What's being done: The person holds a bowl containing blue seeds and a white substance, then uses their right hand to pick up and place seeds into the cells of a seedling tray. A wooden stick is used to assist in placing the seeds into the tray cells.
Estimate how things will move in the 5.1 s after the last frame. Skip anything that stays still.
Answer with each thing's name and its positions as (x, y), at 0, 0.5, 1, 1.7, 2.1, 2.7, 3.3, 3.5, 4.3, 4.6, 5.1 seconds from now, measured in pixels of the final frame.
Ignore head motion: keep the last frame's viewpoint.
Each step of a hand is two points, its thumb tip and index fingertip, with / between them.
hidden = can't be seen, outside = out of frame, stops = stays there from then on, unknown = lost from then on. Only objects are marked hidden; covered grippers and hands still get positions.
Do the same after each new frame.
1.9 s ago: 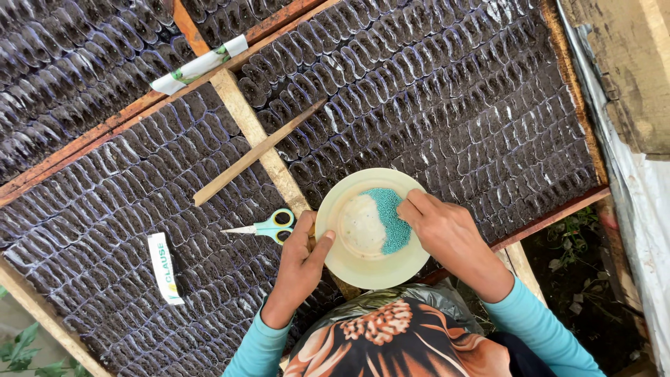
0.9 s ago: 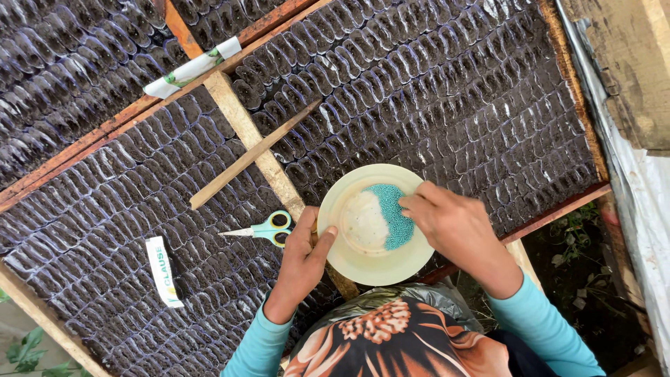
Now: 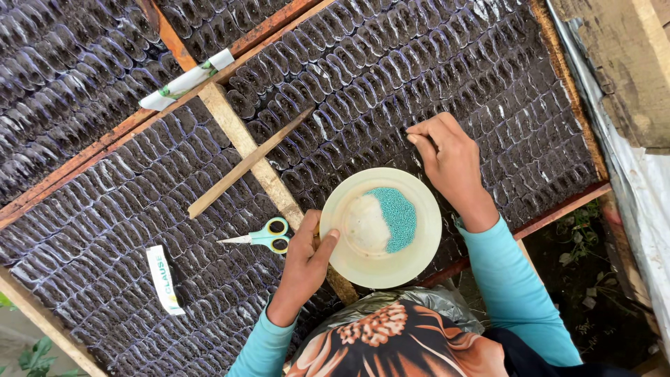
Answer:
pale green bowl of blue seeds: (381, 228) (385, 226) (389, 218) (391, 217) (393, 214) (390, 210) (391, 215) (392, 215) stops
left hand: (329, 229)/(339, 226) (334, 228)/(344, 225) (337, 220)/(347, 219) (342, 216)/(352, 216) (341, 215)/(350, 214) (343, 214)/(346, 213) (345, 218)/(347, 218) (346, 218)/(348, 218) (352, 214)/(355, 213) stops
right hand: (410, 133)/(409, 135) (414, 210)/(416, 214) (432, 199)/(430, 215) (425, 127)/(422, 127) (431, 196)/(429, 206) (410, 195)/(422, 198) (430, 120)/(440, 125) (441, 113)/(448, 118) (447, 199)/(439, 206) (433, 186)/(428, 197) (451, 109)/(450, 110)

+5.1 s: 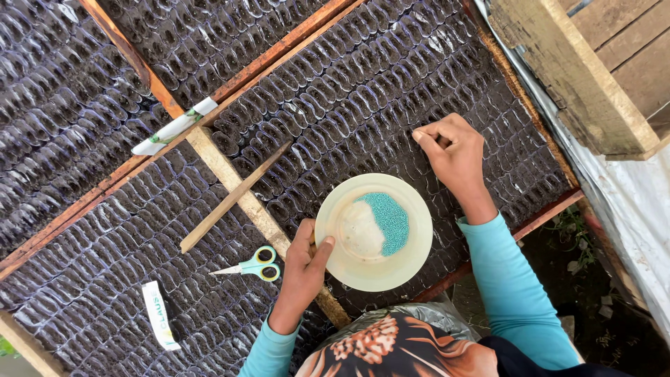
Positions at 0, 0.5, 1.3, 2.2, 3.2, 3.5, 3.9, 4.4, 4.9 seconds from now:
pale green bowl of blue seeds: (374, 232) (376, 232) (384, 228) (383, 222) (399, 214) (404, 203) (402, 190) (404, 188) (411, 188)
left hand: (330, 238)/(332, 237) (332, 237)/(336, 234) (341, 232)/(341, 234) (332, 228)/(340, 226) (354, 217)/(355, 219) (361, 204)/(364, 202) (356, 193)/(359, 191) (359, 191)/(361, 192) (366, 190)/(369, 190)
right hand: (418, 134)/(418, 135) (430, 129)/(431, 127) (431, 210)/(424, 220) (432, 122)/(443, 133) (422, 200)/(423, 194) (454, 189)/(442, 199) (440, 161)/(438, 169) (461, 110)/(458, 106) (462, 172)/(448, 180)

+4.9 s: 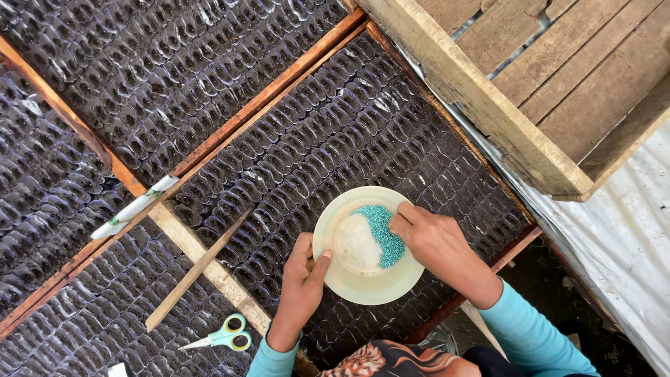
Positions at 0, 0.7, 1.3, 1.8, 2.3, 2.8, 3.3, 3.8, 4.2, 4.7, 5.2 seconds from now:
right hand: (420, 225)/(406, 234) (410, 164)/(411, 165) (421, 219)/(415, 234) (410, 189)/(414, 191) (415, 152)/(426, 158) (419, 147)/(430, 153) (424, 139)/(433, 150) (427, 133)/(431, 138) (403, 223)/(400, 212) (398, 219)/(407, 224) (437, 134)/(443, 142)

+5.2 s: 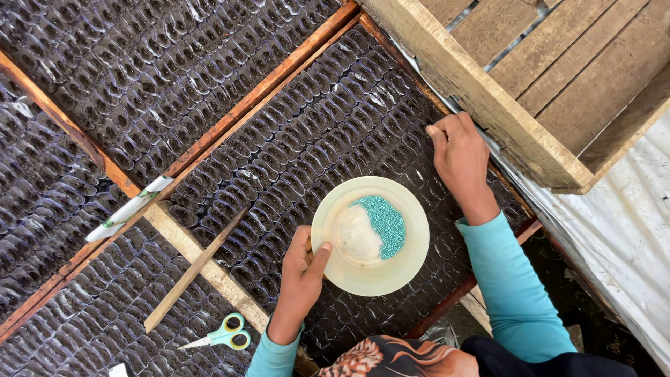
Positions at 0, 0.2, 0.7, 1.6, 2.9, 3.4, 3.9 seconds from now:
pale green bowl of blue seeds: (370, 236) (368, 236) (370, 237) (371, 235) (289, 314) (282, 320) (282, 288)
pointed wooden stick: (195, 269) (195, 269) (195, 269) (195, 269) (230, 219) (542, 205) (596, 278)
left hand: (327, 244)/(330, 241) (326, 245)/(328, 243) (327, 244)/(328, 246) (327, 243)/(329, 241) (244, 330)/(244, 327) (239, 335)/(241, 326) (239, 305)/(240, 295)
right hand: (433, 128)/(440, 136) (431, 126)/(439, 135) (440, 121)/(443, 128) (421, 164)/(420, 171) (266, 189)/(269, 196) (463, 192)/(471, 203) (526, 194)/(519, 182)

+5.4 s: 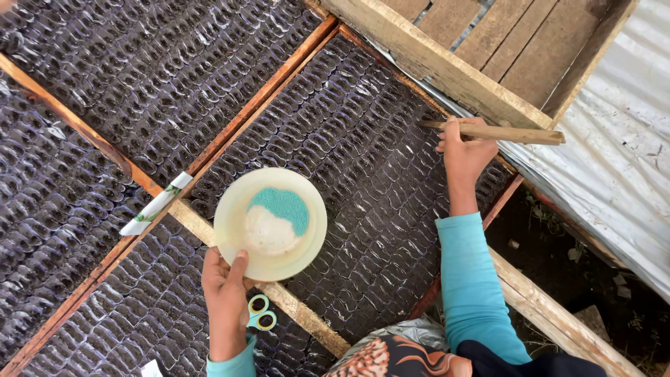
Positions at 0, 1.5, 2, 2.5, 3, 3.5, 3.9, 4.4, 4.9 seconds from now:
pale green bowl of blue seeds: (270, 224) (264, 199) (264, 199) (264, 199) (265, 197) (259, 204) (247, 220) (235, 233) (227, 244)
pointed wooden stick: (492, 132) (483, 159) (477, 167) (475, 176) (471, 185) (458, 191) (453, 202) (441, 215) (437, 224)
left hand: (241, 253)/(236, 246) (159, 209)/(139, 199) (200, 223)/(185, 210) (217, 222)/(216, 213) (227, 217)/(224, 211) (226, 229)/(220, 221) (213, 251)/(206, 242) (203, 269)/(194, 260) (196, 281)/(186, 272)
right hand: (452, 118)/(450, 125) (443, 138)/(441, 142) (441, 147)/(440, 152) (438, 153)/(437, 160) (430, 158)/(429, 166) (417, 166)/(420, 172) (409, 174)/(414, 181) (399, 186)/(401, 194) (396, 196)/(400, 201)

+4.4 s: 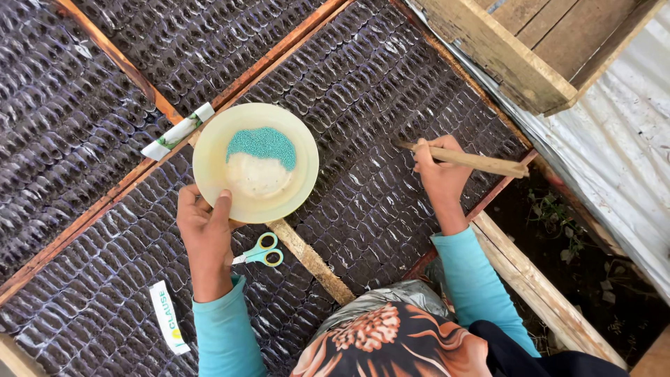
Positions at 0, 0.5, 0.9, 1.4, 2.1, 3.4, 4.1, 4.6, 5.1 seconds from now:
pale green bowl of blue seeds: (255, 163) (248, 171) (247, 173) (247, 173) (245, 174) (235, 184) (228, 190) (225, 194) (224, 195)
pointed wooden stick: (463, 158) (458, 166) (451, 168) (444, 170) (438, 181) (413, 197) (406, 209) (399, 216) (391, 219)
left hand: (221, 193)/(213, 185) (214, 203)/(204, 195) (213, 205)/(203, 196) (213, 205)/(202, 196) (211, 207)/(202, 199) (202, 220)/(191, 213) (196, 226)/(185, 218) (192, 230)/(182, 222) (192, 231)/(182, 224)
right hand: (419, 140)/(420, 148) (415, 149)/(418, 155) (408, 152)/(410, 159) (401, 157)/(404, 164) (389, 164)/(394, 171) (369, 179)/(372, 187) (365, 191)/(370, 200) (356, 198)/(360, 208) (348, 202)/(354, 213)

